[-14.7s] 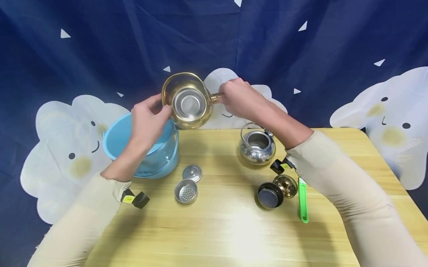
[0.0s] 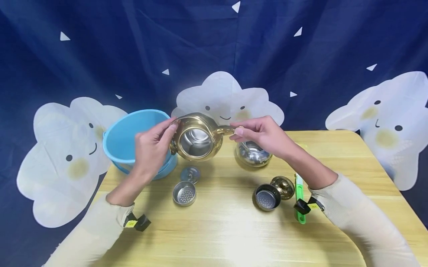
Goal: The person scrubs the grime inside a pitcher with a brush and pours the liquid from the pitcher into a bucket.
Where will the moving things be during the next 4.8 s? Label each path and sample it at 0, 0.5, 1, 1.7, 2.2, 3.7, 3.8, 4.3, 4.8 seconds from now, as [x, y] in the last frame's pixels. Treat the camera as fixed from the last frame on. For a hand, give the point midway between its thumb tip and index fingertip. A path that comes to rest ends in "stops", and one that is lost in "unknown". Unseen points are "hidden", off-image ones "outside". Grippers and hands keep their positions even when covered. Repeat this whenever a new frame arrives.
gold metal teapot: [197, 138] [207, 146] [215, 154] [220, 165] [223, 171] [226, 176] stops
left hand: [174, 121] [187, 129] [197, 137] [205, 146] [208, 150] [214, 154] stops
right hand: [232, 129] [241, 137] [248, 146] [252, 157] [253, 161] [257, 165] stops

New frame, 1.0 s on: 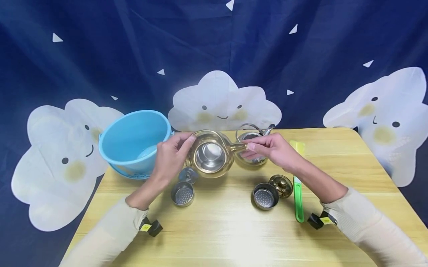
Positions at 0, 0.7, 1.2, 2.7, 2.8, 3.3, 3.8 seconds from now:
gold metal teapot: [211, 154] [217, 165] [220, 171] [224, 176] stops
left hand: [193, 137] [201, 146] [205, 150] [211, 154] stops
right hand: [244, 145] [249, 156] [250, 161] [254, 164] stops

